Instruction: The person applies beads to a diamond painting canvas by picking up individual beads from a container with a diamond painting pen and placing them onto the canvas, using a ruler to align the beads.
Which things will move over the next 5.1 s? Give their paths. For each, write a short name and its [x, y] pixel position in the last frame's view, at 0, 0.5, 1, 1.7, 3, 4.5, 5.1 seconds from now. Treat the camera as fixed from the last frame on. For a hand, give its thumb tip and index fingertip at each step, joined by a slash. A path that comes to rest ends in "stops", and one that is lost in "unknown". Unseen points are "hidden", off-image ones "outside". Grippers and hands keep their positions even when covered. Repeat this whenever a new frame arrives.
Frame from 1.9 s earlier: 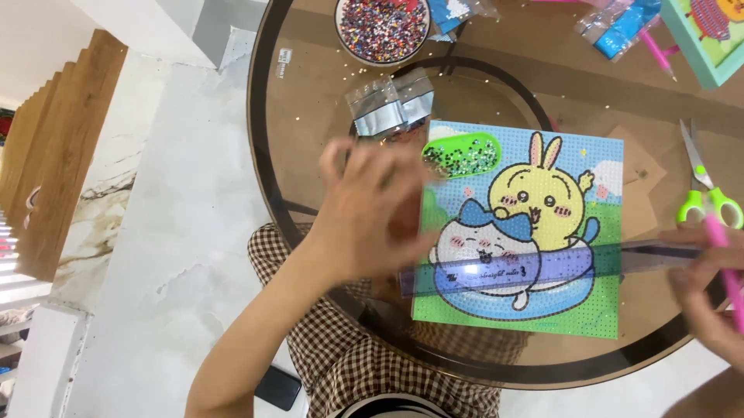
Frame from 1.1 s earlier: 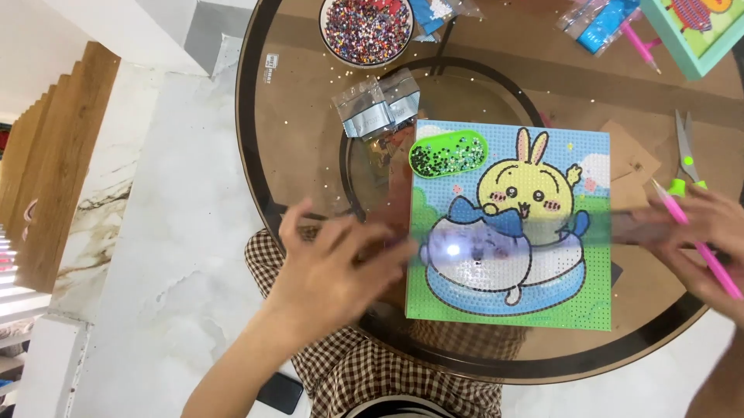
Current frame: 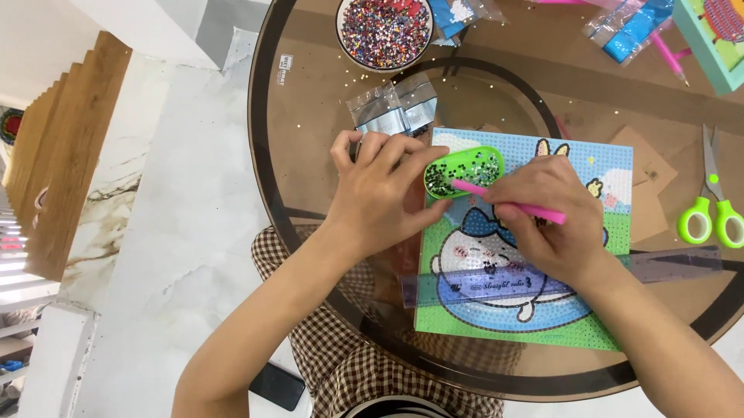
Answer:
transparent purple ruler: [563, 276] [563, 276] [563, 276] [563, 276] [563, 276] [578, 300] [568, 292]
pink diamond painting pen: [506, 201] [502, 206] [502, 207] [527, 207] [543, 207] [717, 298] [580, 201]
left hand: [448, 192]/[443, 147] [447, 192]/[443, 147] [448, 194]/[442, 148] [446, 194]/[440, 147] [446, 193]/[439, 148] [408, 331]/[435, 307] [451, 200]/[437, 150]
right hand: [493, 205]/[491, 199] [487, 212]/[486, 207] [488, 212]/[487, 207] [515, 209]/[510, 209] [541, 204]/[537, 204] [684, 325]/[698, 324] [546, 204]/[540, 188]

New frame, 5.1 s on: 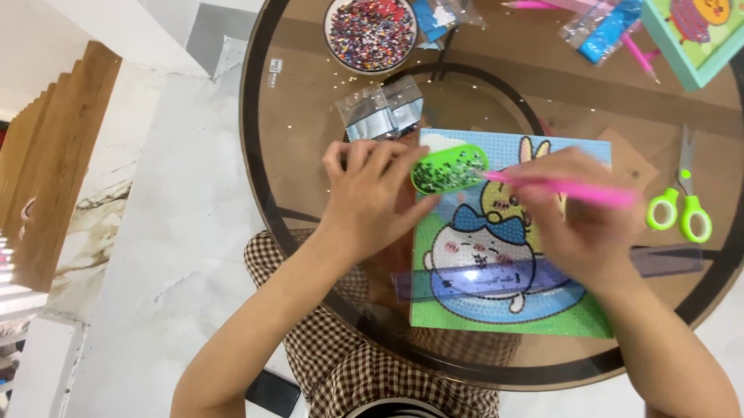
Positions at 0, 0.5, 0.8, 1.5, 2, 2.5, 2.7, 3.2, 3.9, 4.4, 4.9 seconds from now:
transparent purple ruler: [548, 273] [548, 273] [548, 273] [548, 273] [548, 273] [548, 273] [548, 273] [562, 283] [563, 260] [557, 249] [557, 249]
pink diamond painting pen: [553, 187] [496, 209] [491, 206] [522, 210] [516, 213] [613, 198] [635, 231] [675, 290] [676, 269] [624, 232] [553, 196]
green oval bead tray: [450, 170] [454, 170] [454, 171] [449, 167] [448, 166] [447, 169] [463, 179] [463, 179] [463, 179] [470, 189] [472, 185]
cartoon diamond painting canvas: [514, 231] [514, 231] [514, 231] [514, 231] [514, 231] [522, 228] [538, 240] [532, 241] [532, 241] [532, 241] [538, 243]
left hand: [438, 192]/[424, 144] [440, 193]/[431, 149] [441, 193]/[433, 149] [438, 189]/[427, 145] [437, 190]/[426, 147] [438, 194]/[423, 145] [443, 197]/[424, 140] [424, 318]/[433, 294] [429, 294]/[438, 265] [455, 210]/[447, 157] [454, 204]/[451, 160]
right hand: [523, 191]/[517, 176] [474, 208]/[469, 197] [470, 209]/[467, 197] [499, 207]/[494, 212] [492, 211]/[489, 214] [597, 218]/[585, 195] [660, 252]/[655, 219] [641, 309]/[653, 293] [659, 291]/[650, 268] [579, 222]/[564, 205] [518, 194]/[522, 188]

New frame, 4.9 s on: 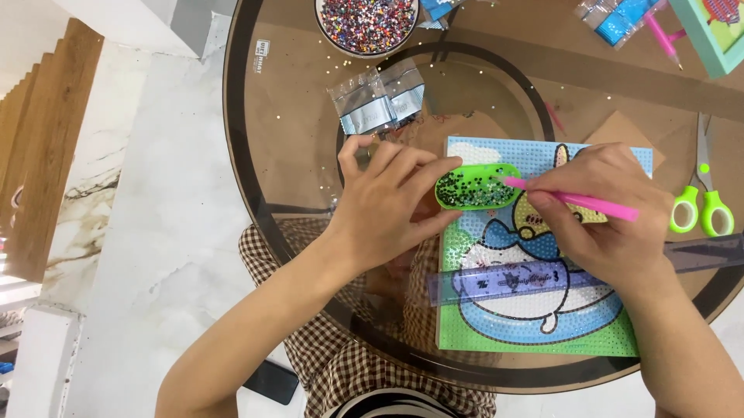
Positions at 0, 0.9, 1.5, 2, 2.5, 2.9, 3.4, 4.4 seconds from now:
transparent purple ruler: [591, 271] [591, 271] [591, 271] [591, 271] [591, 271] [591, 271] [571, 275] [583, 264]
pink diamond painting pen: [568, 197] [556, 197] [551, 194] [534, 214] [518, 219] [571, 208] [686, 274] [656, 245]
green oval bead tray: [478, 187] [463, 180] [462, 178] [457, 172] [455, 173] [453, 174] stops
cartoon diamond painting canvas: [549, 245] [515, 230] stops
left hand: [457, 205]/[454, 157] [440, 201]/[439, 154] [439, 200]/[437, 151] [438, 197]/[435, 150] [435, 197]/[433, 150] [434, 199]/[431, 152] [420, 277]/[431, 249] [406, 268]/[419, 238]
right hand: [528, 194]/[533, 188] [520, 197]/[517, 191] [514, 196]/[512, 188] [505, 220]/[497, 215] [489, 225]/[485, 222] [545, 227]/[541, 206] [647, 299]/[659, 274] [648, 277]/[646, 264]

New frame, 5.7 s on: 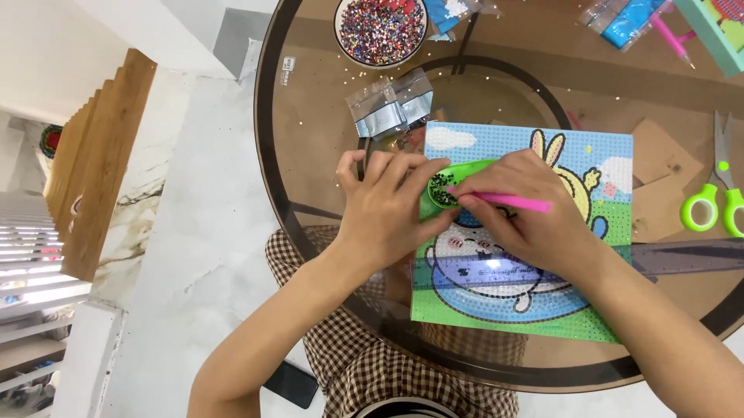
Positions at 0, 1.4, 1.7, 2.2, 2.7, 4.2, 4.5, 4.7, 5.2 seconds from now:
pink diamond painting pen: [498, 199] [522, 192] [512, 199] [501, 210] outside [742, 246] [701, 214] [532, 196] [489, 209]
green oval bead tray: [467, 182] [452, 172] [452, 171] [451, 172] [450, 178] [449, 188] [443, 181] [451, 180] [454, 182]
left hand: [450, 203]/[446, 160] [442, 195]/[422, 152] [442, 192]/[422, 150] [439, 194]/[422, 151] [442, 211]/[427, 161] [406, 274]/[426, 245] [435, 208]/[415, 149] [440, 201]/[427, 156] [439, 204]/[432, 159]
right hand: [463, 197]/[456, 193] [488, 203]/[484, 200] [483, 208]/[480, 202] [481, 220]/[473, 210] [690, 292]/[708, 302] [708, 263]/[696, 250] [655, 214]/[630, 179] [479, 198]/[469, 180] [452, 211]/[442, 197]

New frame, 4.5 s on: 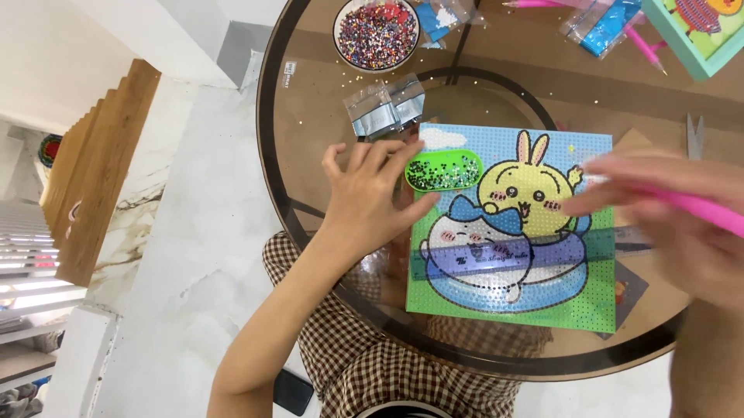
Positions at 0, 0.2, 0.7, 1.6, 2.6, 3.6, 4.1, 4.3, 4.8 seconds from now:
transparent purple ruler: [558, 251] [558, 251] [558, 251] [558, 251] [558, 251] [558, 251] [558, 251] [576, 256] [572, 249]
pink diamond painting pen: [680, 201] [527, 181] [487, 196] [487, 193] [525, 185] [516, 196] [725, 249] [691, 277] [686, 264]
green oval bead tray: [444, 171] [452, 171] [454, 173] [454, 173] [453, 176] [452, 176] [451, 179] [460, 167] [460, 167]
left hand: [436, 197]/[418, 141] [441, 192]/[429, 147] [440, 195]/[434, 150] [438, 195]/[433, 150] [441, 195]/[432, 151] [441, 196]/[429, 151] [441, 199]/[428, 151] [460, 195]/[433, 125] [406, 272]/[424, 258]
right hand: [639, 203]/[616, 170] [478, 184]/[470, 166] [453, 198]/[444, 184] [451, 196]/[446, 184] [481, 194]/[472, 185] [491, 209]/[484, 200] [685, 276]/[679, 258] [658, 292]/[651, 282] [646, 268]/[651, 271]

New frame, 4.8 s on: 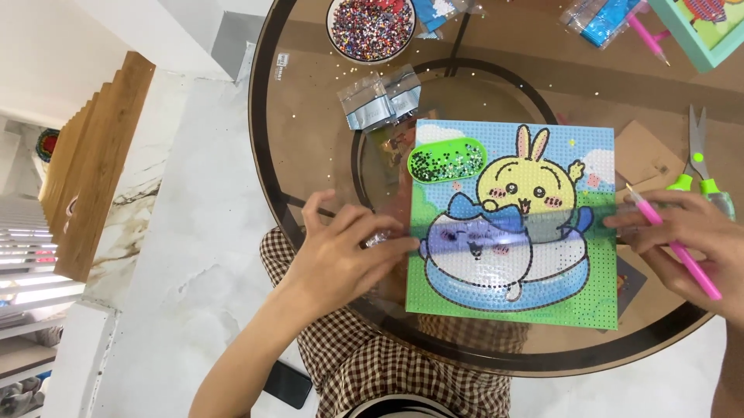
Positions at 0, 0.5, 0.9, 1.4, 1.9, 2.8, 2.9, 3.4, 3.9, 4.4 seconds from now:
transparent purple ruler: [558, 228] [557, 231] [560, 264] [553, 240] [563, 240] stops
pink diamond painting pen: [673, 243] [673, 238] [671, 265] [511, 193] [505, 206] [498, 199] [532, 171] [544, 155] [504, 178] [506, 175]
left hand: [396, 254]/[413, 240] [395, 243]/[412, 231] [412, 261]/[419, 238] [436, 241]/[436, 206] [442, 242]/[440, 206] [440, 245]/[439, 211] [429, 246]/[434, 202] [441, 165]/[424, 119] [441, 165]/[432, 122] [441, 169]/[433, 123]
right hand: [635, 248]/[639, 251] [649, 242]/[631, 243] [638, 257]/[625, 253] [475, 196]/[470, 195] [472, 210]/[466, 198] [468, 205]/[462, 197] [491, 181]/[478, 183] [495, 161]/[493, 144] [471, 176]/[459, 160] [473, 169]/[459, 153]

